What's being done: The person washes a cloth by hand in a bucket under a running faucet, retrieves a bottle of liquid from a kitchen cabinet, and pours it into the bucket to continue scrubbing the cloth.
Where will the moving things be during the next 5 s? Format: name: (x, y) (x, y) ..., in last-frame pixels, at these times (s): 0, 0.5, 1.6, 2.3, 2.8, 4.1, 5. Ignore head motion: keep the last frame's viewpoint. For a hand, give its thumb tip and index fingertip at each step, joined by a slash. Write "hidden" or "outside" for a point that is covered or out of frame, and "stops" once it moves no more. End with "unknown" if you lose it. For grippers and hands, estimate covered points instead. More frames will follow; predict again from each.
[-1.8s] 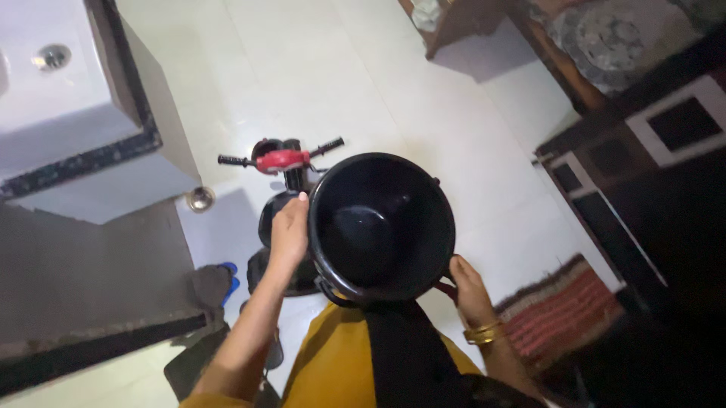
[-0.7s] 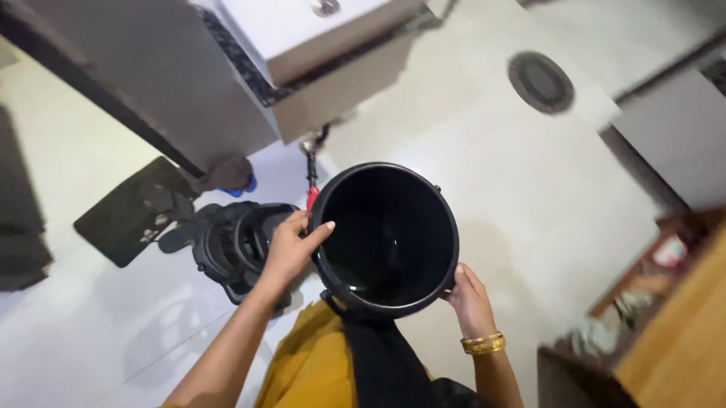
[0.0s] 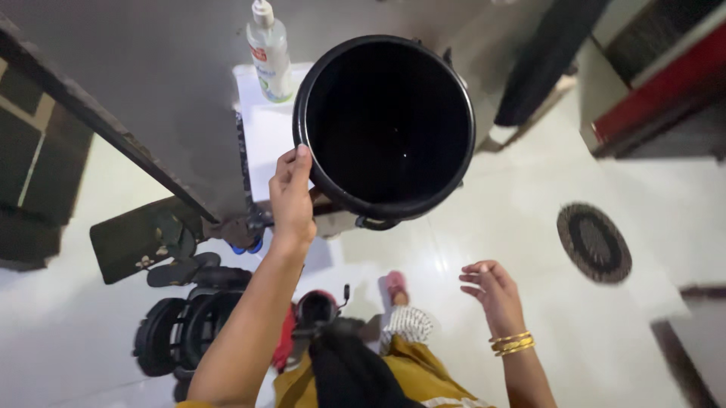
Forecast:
black plastic bucket: (385, 128) (360, 104) (366, 109) stops
gray-brown cloth: (236, 232) (236, 232) (236, 232) (236, 232) (238, 234) (227, 158) (364, 134)
left hand: (300, 147)/(315, 158) (332, 139)/(324, 141) (204, 268)/(196, 267) (209, 284)/(193, 288) (223, 277)/(209, 280) (154, 179)/(147, 168) (362, 128)/(358, 127)
right hand: (482, 269)/(473, 269) (479, 115)/(474, 120) (244, 246)/(239, 242) (237, 249)/(243, 251) (245, 229)/(248, 228) (343, 73)/(352, 73) (371, 90)/(364, 89)

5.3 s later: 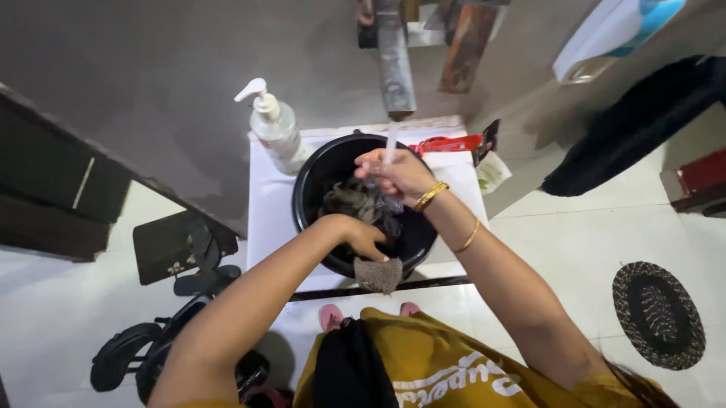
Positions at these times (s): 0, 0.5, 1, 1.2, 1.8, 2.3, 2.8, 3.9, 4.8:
gray-brown cloth: (363, 215) (364, 210) (378, 227) (377, 220) (365, 209) (389, 220) (374, 238) (374, 217) (378, 219)
left hand: (385, 262)/(381, 242) (387, 221)/(389, 208) (400, 211)/(398, 208) (383, 197)/(380, 194) (343, 209)/(357, 191) (349, 220)/(351, 216) (305, 204)/(297, 167) (310, 211)/(305, 195) (309, 208)/(308, 193)
right hand: (370, 165)/(362, 162) (383, 181)/(394, 186) (390, 187)/(386, 178) (395, 180)/(391, 174) (384, 176)/(382, 168) (397, 242)/(373, 220) (366, 243)/(376, 227) (348, 221)/(350, 201) (338, 239)/(347, 213)

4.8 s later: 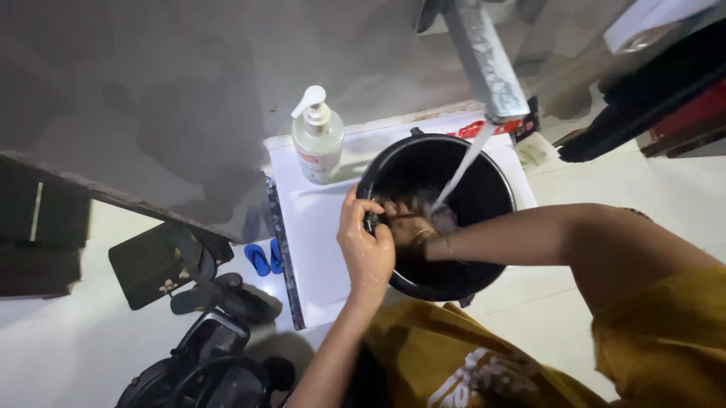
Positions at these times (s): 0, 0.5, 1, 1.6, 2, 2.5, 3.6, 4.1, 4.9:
gray-brown cloth: (417, 215) (424, 207) (434, 228) (414, 209) (416, 222) (432, 222) (436, 212) (407, 204) (447, 207)
left hand: (376, 226)/(376, 211) (377, 220)/(378, 211) (371, 222)/(375, 209) (376, 222)/(380, 214) (378, 224)/(383, 213) (390, 231)/(391, 199) (389, 231)/(392, 199) (393, 227)/(392, 195) (445, 234)/(420, 176)
right hand: (379, 242)/(380, 212) (382, 233)/(386, 213) (454, 217)/(443, 213) (369, 251)/(367, 231) (380, 227)/(388, 220) (421, 231)/(399, 198) (457, 218)/(445, 213) (385, 248)/(372, 234) (461, 188)/(453, 172)

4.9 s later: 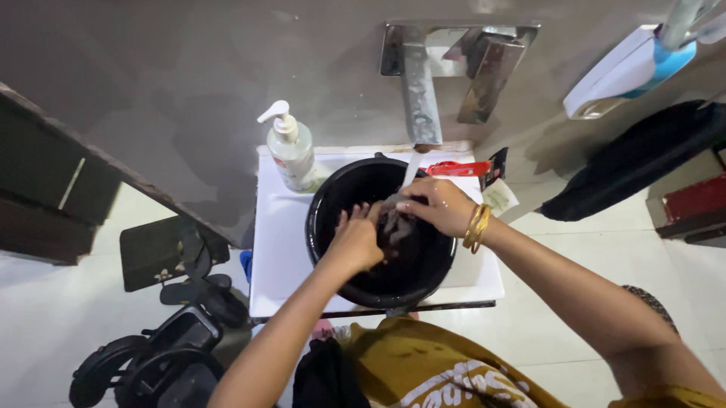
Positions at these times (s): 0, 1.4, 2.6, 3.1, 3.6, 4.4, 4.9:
gray-brown cloth: (392, 227) (368, 232) (408, 114) (404, 211) (396, 217) (388, 208) (395, 196)
left hand: (391, 253)/(377, 196) (395, 246)/(382, 236) (352, 123)/(353, 86) (362, 207)/(399, 211) (358, 191)/(385, 189) (337, 182)/(389, 184) (402, 197)/(388, 177)
right hand: (402, 209)/(399, 195) (421, 209)/(414, 204) (393, 231)/(388, 213) (407, 234)/(389, 196) (447, 168)/(403, 179) (383, 226)/(395, 201) (426, 168)/(394, 172)

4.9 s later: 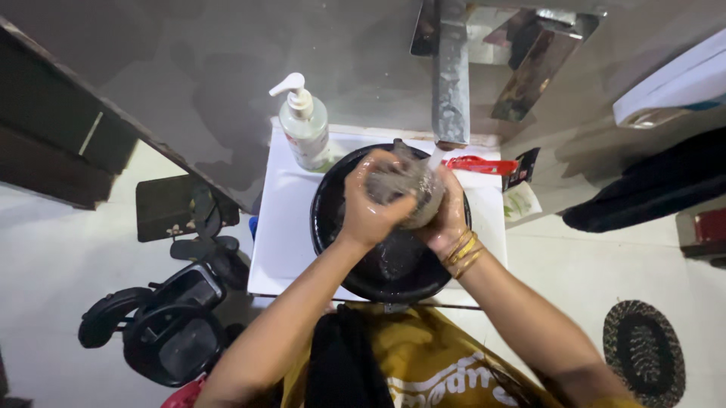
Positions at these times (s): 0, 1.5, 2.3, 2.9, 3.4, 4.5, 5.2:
black plastic bucket: (390, 224) (392, 227) (484, 243) (510, 217) (490, 218) (482, 224) (554, 218)
gray-brown cloth: (406, 190) (241, 237) (289, 252) (295, 251) (297, 251) (292, 252) (393, 241)
left hand: (413, 194)/(400, 170) (227, 234)/(214, 233) (307, 258)/(297, 242) (316, 260)/(307, 243) (318, 263)/(311, 242) (319, 263)/(311, 243) (400, 210)/(394, 194)
right hand: (444, 163)/(410, 164) (465, 202)/(455, 208) (567, 225)/(561, 245) (580, 207)/(589, 232) (539, 199)/(551, 220) (464, 211)/(479, 228) (659, 235)/(647, 254)

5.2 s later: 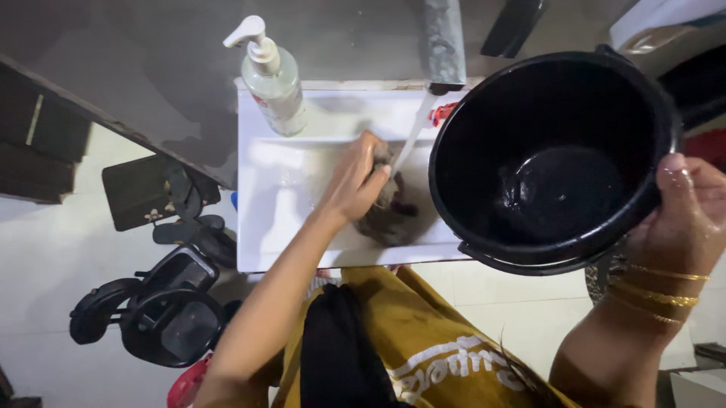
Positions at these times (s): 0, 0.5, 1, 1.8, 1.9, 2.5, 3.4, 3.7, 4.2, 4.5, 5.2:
black plastic bucket: (554, 161) (572, 182) (542, 175) (481, 158) (491, 157) (518, 162) (529, 159) (527, 161) (523, 169) (531, 176) (519, 180)
gray-brown cloth: (383, 202) (390, 189) (384, 185) (359, 181) (362, 178) (369, 178) (361, 182) (369, 183) (371, 191) (396, 177) (365, 177)
left hand: (387, 167)/(380, 151) (392, 218)/(403, 198) (396, 182)/(386, 170) (374, 194)/(377, 172) (375, 190)/(380, 170) (383, 135)/(378, 132) (397, 224)/(388, 178) (393, 198)/(399, 188) (400, 177)/(401, 161) (394, 157)/(399, 128) (402, 196)/(399, 158)
right hand: (662, 168)/(649, 189) (686, 188)/(676, 201) (653, 172)/(631, 183) (583, 136)/(574, 164) (593, 136)/(592, 179) (624, 133)/(606, 159) (631, 152)/(619, 160) (532, 186)/(544, 200) (588, 177)/(596, 205) (594, 181)/(601, 200) (589, 178)/(598, 216)

